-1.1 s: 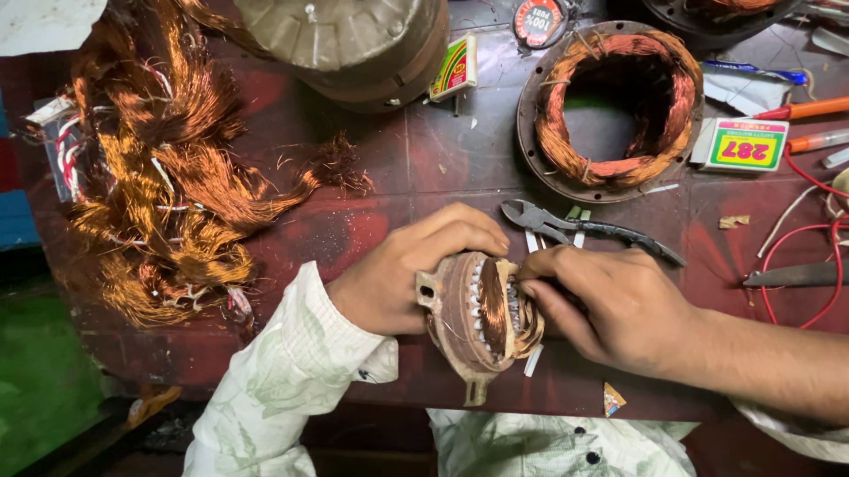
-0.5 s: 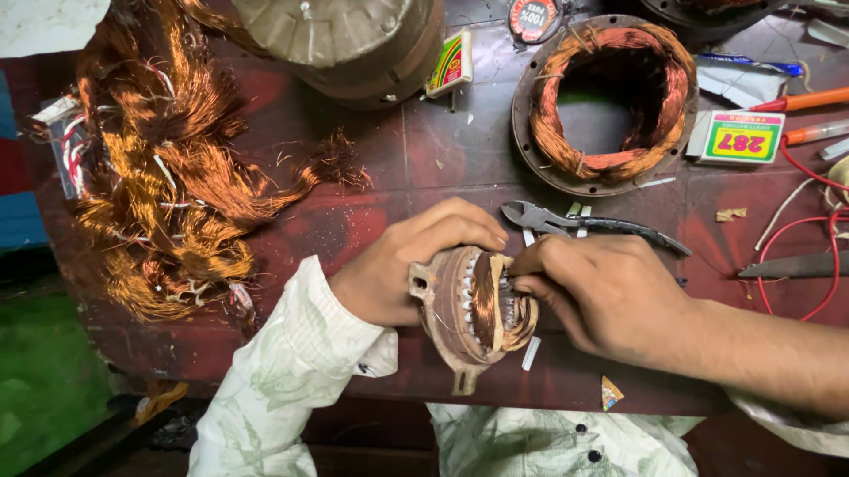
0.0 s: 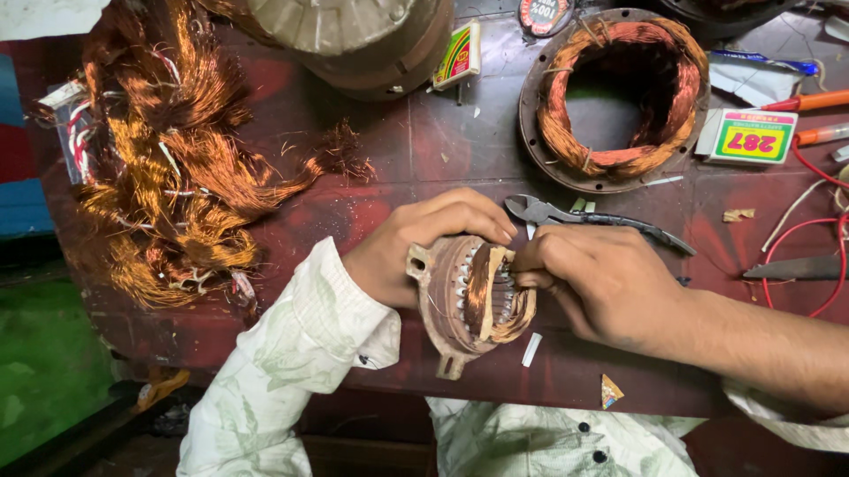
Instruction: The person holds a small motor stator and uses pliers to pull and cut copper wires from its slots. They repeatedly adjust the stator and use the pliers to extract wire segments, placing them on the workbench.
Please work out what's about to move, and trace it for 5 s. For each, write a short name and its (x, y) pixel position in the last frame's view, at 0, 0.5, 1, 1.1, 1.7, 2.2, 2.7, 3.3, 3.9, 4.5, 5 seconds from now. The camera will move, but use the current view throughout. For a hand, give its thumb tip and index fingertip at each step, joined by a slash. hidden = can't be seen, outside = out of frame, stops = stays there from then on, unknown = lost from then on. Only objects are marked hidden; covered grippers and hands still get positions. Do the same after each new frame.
small motor stator with copper windings: (472, 297) (478, 295) (480, 296) (480, 294) (484, 294) (481, 296) (483, 296) (487, 294) (489, 224) (501, 254) (497, 261)
left hand: (486, 285)/(499, 239) (484, 294)/(503, 243) (476, 298)/(500, 243) (479, 298)/(501, 242) (491, 293)/(509, 241) (479, 296)/(507, 240) (483, 301)/(506, 239) (486, 296)/(516, 217) (474, 248)/(453, 150) (484, 332)/(468, 191) (475, 364)/(517, 296)
right hand: (535, 283)/(535, 273) (551, 287)/(538, 268) (598, 339)/(579, 320) (595, 350)/(582, 328) (565, 297)/(516, 260) (565, 298)/(523, 259) (563, 297)/(523, 256) (563, 293)/(522, 252) (554, 275)/(571, 203) (587, 244)/(569, 214) (581, 229)/(551, 213)

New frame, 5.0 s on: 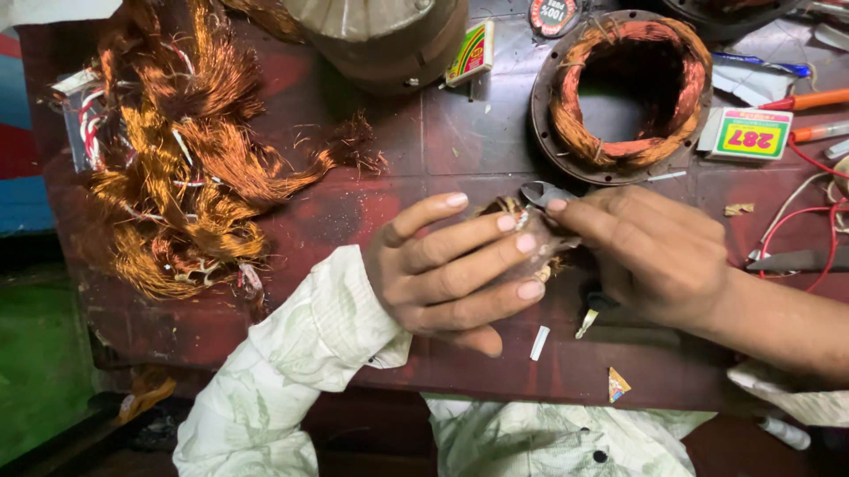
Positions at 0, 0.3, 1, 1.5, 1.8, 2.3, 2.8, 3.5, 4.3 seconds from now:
small motor stator with copper windings: (511, 246) (495, 242) (484, 241) (483, 241) (488, 242) (477, 231) (470, 232) (465, 228) (464, 229)
left hand: (490, 347)/(532, 278) (497, 356)/(534, 264) (496, 355)/(522, 257) (492, 355)/(513, 255) (495, 351)/(511, 248) (497, 340)/(502, 231) (500, 310)/(442, 210) (477, 315)/(431, 161) (478, 312)/(434, 167)
right hand: (591, 217)/(564, 199) (567, 232)/(550, 179) (560, 292)/(534, 264) (556, 297)/(520, 268) (563, 303)/(517, 265) (540, 289)/(509, 237) (551, 286)/(504, 221) stops

